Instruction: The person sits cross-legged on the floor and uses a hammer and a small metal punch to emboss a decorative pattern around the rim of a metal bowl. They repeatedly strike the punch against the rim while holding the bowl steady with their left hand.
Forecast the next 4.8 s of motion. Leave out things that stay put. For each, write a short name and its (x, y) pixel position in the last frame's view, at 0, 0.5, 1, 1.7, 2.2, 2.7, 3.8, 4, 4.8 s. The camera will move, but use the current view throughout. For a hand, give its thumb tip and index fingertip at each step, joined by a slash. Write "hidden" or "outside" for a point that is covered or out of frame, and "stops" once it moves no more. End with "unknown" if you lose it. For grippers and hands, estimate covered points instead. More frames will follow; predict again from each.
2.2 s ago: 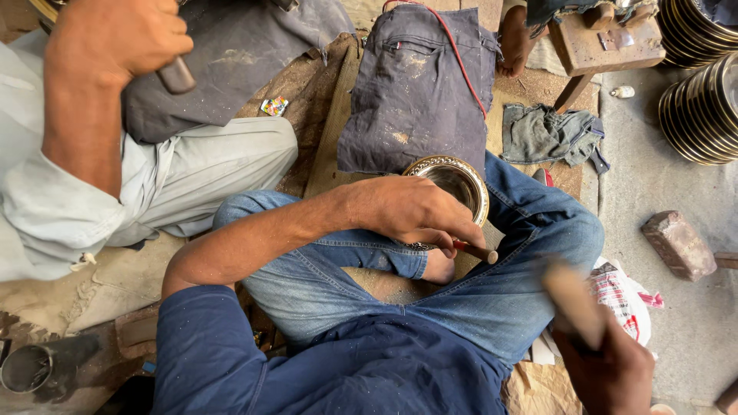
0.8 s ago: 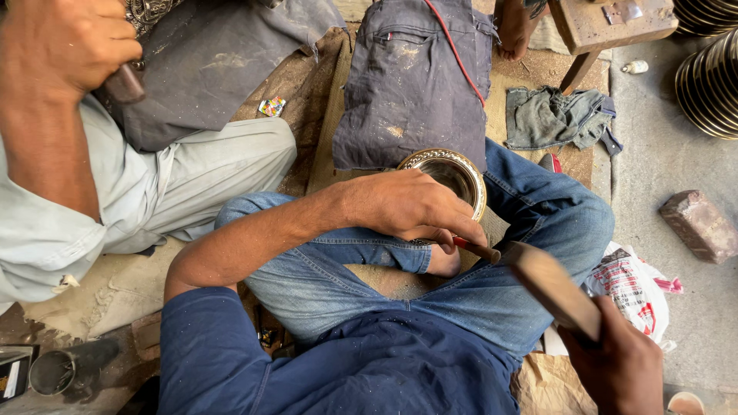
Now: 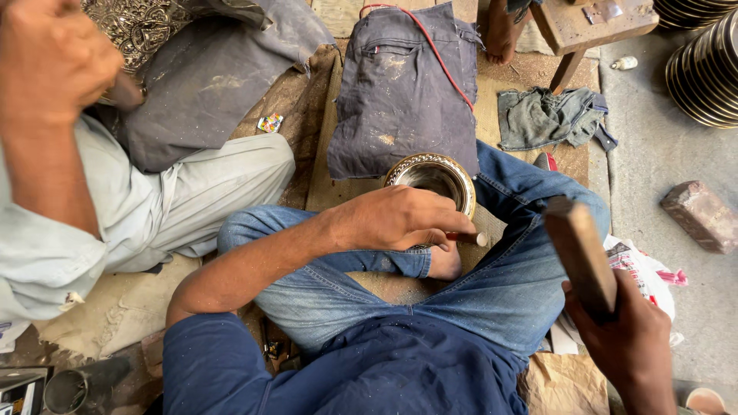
wooden mallet stick: (586, 265) (561, 296) (554, 293) (573, 301) (547, 297) (660, 337) (577, 289) (551, 285) (534, 290)
left hand: (447, 242)/(472, 225) (440, 251)/(469, 238) (438, 253)/(469, 240) (440, 258)/(474, 246) (438, 257)/(472, 245) (443, 247)/(472, 230) (448, 249)/(469, 225) (445, 250)/(469, 228) (440, 258)/(469, 238)
right hand: (566, 297)/(598, 282) (551, 315)/(570, 301) (556, 322)/(582, 294) (554, 322)/(577, 298) (553, 324)/(573, 301) (570, 312)/(592, 295) (557, 326)/(588, 285) (550, 319)/(584, 288) (546, 328)/(568, 279)

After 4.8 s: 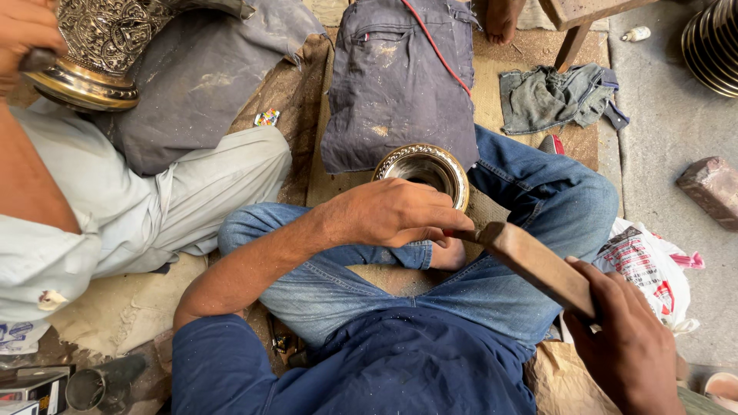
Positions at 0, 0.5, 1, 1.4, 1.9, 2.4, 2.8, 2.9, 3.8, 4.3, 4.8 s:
wooden mallet stick: (548, 277) (579, 277) (554, 279) (662, 314) (571, 239) (564, 262) (565, 267) (564, 269) (546, 271) (552, 269) (564, 257)
left hand: (441, 250)/(471, 228) (442, 245)/(472, 230) (441, 248)/(475, 227) (448, 235)/(470, 208) (448, 240)/(465, 215) (450, 239)/(468, 213) (451, 245)/(475, 215) (451, 245)/(475, 217) (445, 245)/(477, 220) (446, 244)/(479, 220) (453, 238)/(478, 210)
right hand: (562, 315)/(584, 264) (562, 318)/(587, 264) (562, 321)/(583, 264) (599, 298)/(650, 265) (571, 292)/(602, 248) (573, 299)/(598, 255) (569, 318)/(591, 262) (568, 314)/(594, 261) (566, 320)/(584, 272) (568, 315)/(592, 272) (588, 302)/(615, 269)

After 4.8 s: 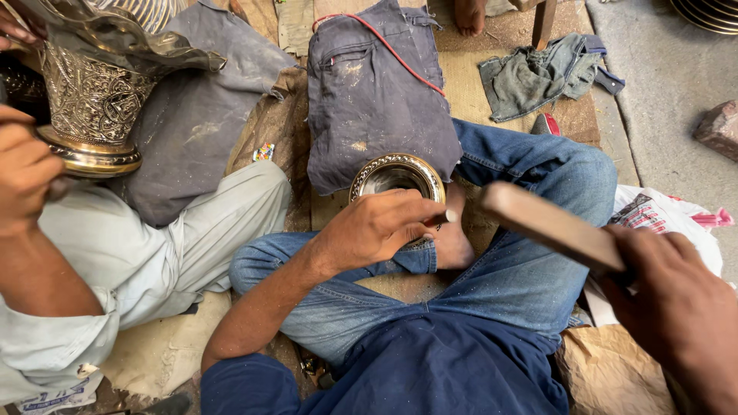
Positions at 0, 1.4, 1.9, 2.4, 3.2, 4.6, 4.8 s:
wooden mallet stick: (562, 233) (569, 226) (537, 236) (561, 227) (548, 232) (542, 202) (543, 195)
small metal punch with red band: (441, 218) (437, 215) (440, 214) (444, 215) (450, 216) (301, 34) (416, 176)
left hand: (431, 236)/(447, 204) (435, 231)/(438, 203) (434, 234)/(441, 205) (435, 235)/(446, 203) (439, 234)/(455, 202) (341, 33)/outside (415, 180)/(415, 147)
right hand: (595, 275)/(615, 236) (576, 288)/(589, 230) (573, 281)/(579, 231) (575, 278)/(584, 228) (579, 280)/(590, 236) (525, 247)/(542, 230) (531, 243)/(554, 212)

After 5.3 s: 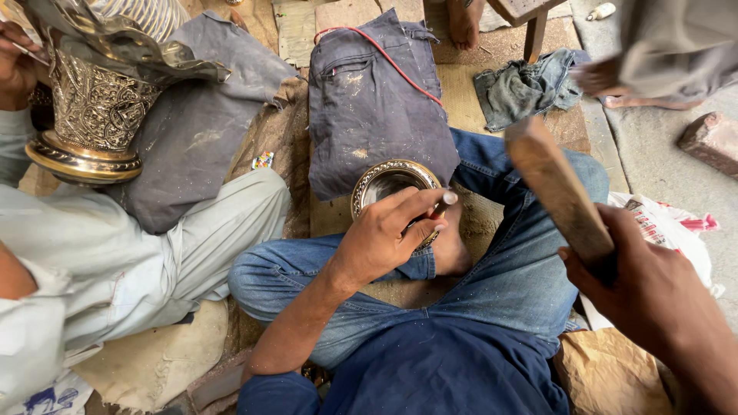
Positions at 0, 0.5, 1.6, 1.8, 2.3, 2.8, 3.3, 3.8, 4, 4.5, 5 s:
wooden mallet stick: (565, 198) (579, 218) (542, 233) (544, 236) (537, 232) (534, 216) (619, 176) (551, 215) (555, 211) (542, 224) (551, 209)
left hand: (438, 222)/(444, 191) (441, 228)/(446, 198) (443, 232)/(455, 199) (443, 233)/(455, 200) (443, 231)/(455, 199) (440, 220)/(439, 188) (444, 226)/(438, 196) (445, 224)/(441, 197) (445, 224)/(443, 194) (447, 226)/(446, 193) (446, 225)/(451, 192)
right hand: (573, 263)/(598, 216) (573, 274)/(595, 237) (582, 280)/(592, 237) (585, 282)/(592, 241) (586, 277)/(590, 244) (578, 257)/(588, 215) (596, 231)/(629, 196) (592, 268)/(604, 227) (593, 265)/(606, 223) (593, 264)/(604, 225) (596, 265)/(608, 230)

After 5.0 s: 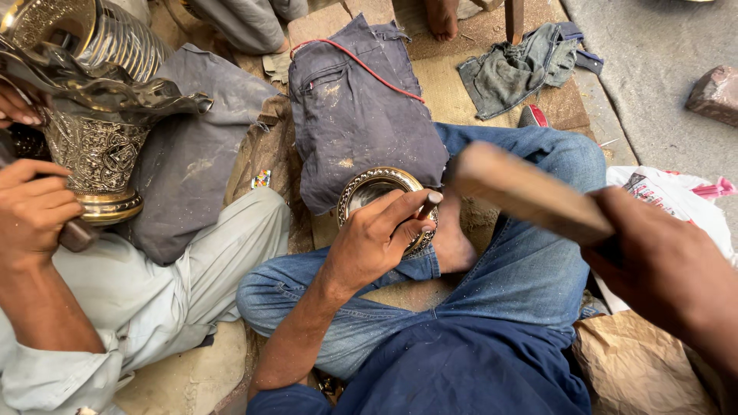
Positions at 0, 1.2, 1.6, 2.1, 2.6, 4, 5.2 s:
wooden mallet stick: (540, 196) (551, 147) (586, 144) (552, 169) (541, 188) (530, 102) (513, 198)
small metal punch with red band: (427, 209) (407, 208) (417, 205) (424, 201) (425, 201) (420, 188) (339, 270)
engraved brass vase: (384, 206) (384, 206) (384, 206) (384, 206) (384, 206) (384, 206) (375, 222)
left hand: (431, 224)/(432, 192) (420, 211)/(410, 190) (429, 217)/(420, 190) (431, 216)/(424, 189) (436, 217)/(428, 185) (431, 205)/(424, 175) (331, 232)/(336, 243)
right hand: (590, 248)/(599, 212) (567, 202)/(589, 170) (563, 204)/(594, 156) (572, 227)/(589, 186) (582, 221)/(594, 179) (555, 171)/(569, 128) (514, 235)/(522, 215)

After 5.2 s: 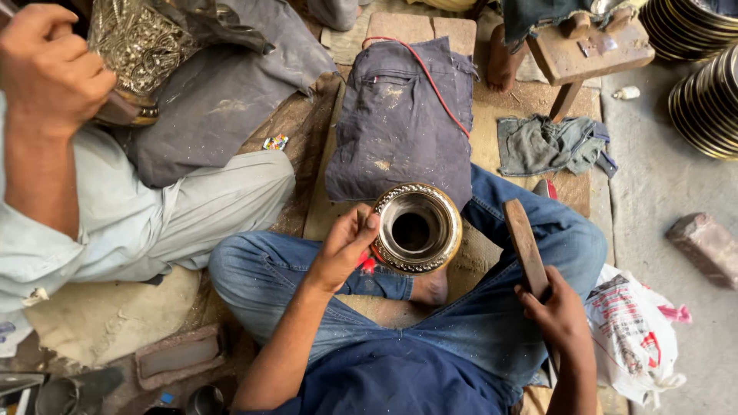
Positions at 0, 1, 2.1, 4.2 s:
wooden mallet stick: (530, 259) (575, 205) (570, 203) (544, 225)
small metal punch with red band: (366, 258) outside outside hidden
engraved brass vase: (414, 228) outside outside outside
left hand: (374, 220)/(372, 233) outside outside outside
right hand: (519, 293)/(531, 278) (551, 238)/(565, 231) (535, 229)/(554, 224) (524, 254)/(542, 245)

